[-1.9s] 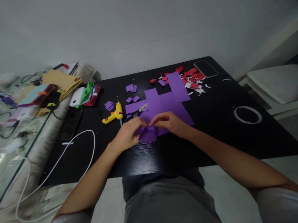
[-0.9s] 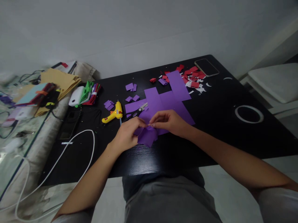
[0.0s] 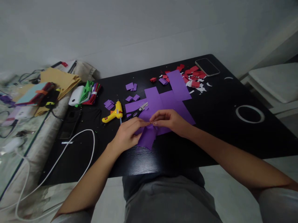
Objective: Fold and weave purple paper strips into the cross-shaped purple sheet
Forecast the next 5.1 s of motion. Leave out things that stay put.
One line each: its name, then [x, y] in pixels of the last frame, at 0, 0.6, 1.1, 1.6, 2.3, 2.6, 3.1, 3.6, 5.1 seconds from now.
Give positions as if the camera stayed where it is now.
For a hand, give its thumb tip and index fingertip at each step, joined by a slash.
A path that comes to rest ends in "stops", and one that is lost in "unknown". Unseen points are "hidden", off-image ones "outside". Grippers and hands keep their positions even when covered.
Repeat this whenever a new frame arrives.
small creased purple paper piece: [148, 136] [147, 135] [149, 136] [150, 136] [153, 135] [153, 135] [152, 134] [152, 134] [149, 131]
left hand: [146, 130]/[151, 126] [146, 129]/[151, 124] [146, 130]/[151, 125] [146, 131]/[152, 127] [149, 133]/[153, 127] [151, 134]/[153, 128] [147, 132]/[152, 127] [147, 131]/[150, 126] [145, 130]/[148, 125]

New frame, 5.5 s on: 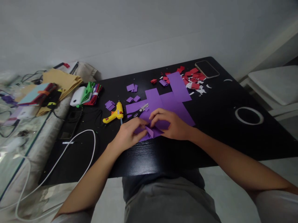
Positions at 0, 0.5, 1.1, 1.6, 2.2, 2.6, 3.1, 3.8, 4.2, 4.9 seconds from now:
small creased purple paper piece: [151, 131] [153, 128] [156, 134] [154, 137] [151, 135] [155, 136] [156, 136] [152, 138] [150, 137] [149, 138]
left hand: [146, 130]/[148, 126] [146, 130]/[146, 125] [145, 134]/[147, 127] [147, 129]/[147, 127] [149, 129]/[148, 129] [148, 128]/[148, 130] [146, 132]/[147, 132] [150, 134]/[149, 134] [150, 133]/[149, 135] [147, 129]/[149, 127]

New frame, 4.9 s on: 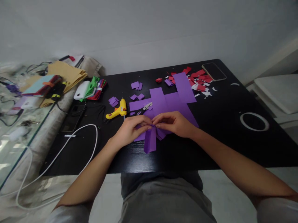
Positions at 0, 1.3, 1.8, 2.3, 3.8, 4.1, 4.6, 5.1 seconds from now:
small creased purple paper piece: [152, 136] [156, 138] [154, 138] [150, 136] [155, 134] [160, 139] [160, 138] [156, 148]
left hand: [151, 127]/[152, 126] [150, 129]/[153, 127] [150, 129]/[152, 128] [150, 128]/[148, 126] [145, 134]/[150, 134] [148, 136]/[153, 133] [145, 140]/[153, 131] [149, 139]/[149, 138]
right hand: [156, 127]/[153, 124] [153, 126]/[152, 124] [153, 127]/[152, 124] [154, 129]/[149, 127] [157, 133]/[156, 129] [157, 134]/[156, 130] [157, 134]/[156, 130] [156, 139]/[153, 139]

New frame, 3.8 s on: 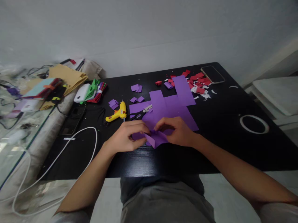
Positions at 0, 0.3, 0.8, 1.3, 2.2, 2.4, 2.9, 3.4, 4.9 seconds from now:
small creased purple paper piece: [155, 138] [160, 143] [160, 141] [156, 151] [156, 151] [155, 152] [154, 152] [154, 151] [155, 140]
left hand: [145, 137]/[150, 137] [148, 139]/[153, 137] [145, 143]/[153, 135] [149, 142]/[149, 142] [151, 142]/[150, 142] [150, 141]/[150, 142] [151, 142]/[150, 142] [150, 141]/[150, 141] [143, 142]/[152, 133]
right hand: [157, 137]/[156, 132] [157, 137]/[156, 133] [157, 137]/[156, 133] [156, 142]/[153, 142] [157, 141]/[153, 141] [157, 142]/[153, 141] [156, 142]/[152, 141] [157, 141]/[151, 141] [157, 137]/[155, 132]

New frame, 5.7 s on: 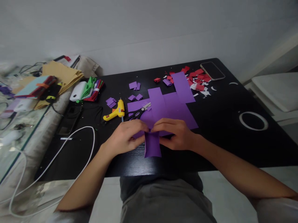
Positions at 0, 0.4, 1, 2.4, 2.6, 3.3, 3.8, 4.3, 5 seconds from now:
small creased purple paper piece: [152, 142] [150, 139] [151, 124] [151, 118] [151, 118] [151, 119] [151, 120] [152, 126] [153, 125]
left hand: [145, 134]/[150, 133] [147, 137]/[149, 135] [150, 130]/[146, 126] [150, 124]/[142, 121] [150, 124]/[144, 119] [150, 124]/[142, 125] [151, 126]/[148, 120] [144, 125]/[150, 126] [150, 122]/[147, 124]
right hand: [156, 136]/[152, 135] [157, 135]/[154, 133] [153, 131]/[155, 125] [154, 127]/[158, 116] [153, 128]/[157, 116] [154, 126]/[158, 118] [154, 125]/[157, 117] [154, 123]/[153, 122] [153, 124]/[155, 122]

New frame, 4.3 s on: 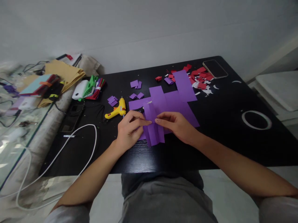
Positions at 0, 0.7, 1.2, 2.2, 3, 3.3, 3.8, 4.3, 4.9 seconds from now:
left hand: [145, 123]/[151, 124] [152, 120]/[148, 123] [153, 122]/[149, 121] [152, 122]/[146, 127] [154, 122]/[150, 124] [152, 119]/[148, 124] [152, 122]/[150, 127] [150, 122]/[147, 127] [143, 114]/[143, 120]
right hand: [155, 121]/[154, 120] [154, 122]/[156, 120] [153, 122]/[155, 121] [153, 123]/[155, 122] [154, 123]/[156, 121] [153, 122]/[157, 122] [153, 122]/[161, 127] [153, 122]/[161, 126] [154, 118]/[160, 123]

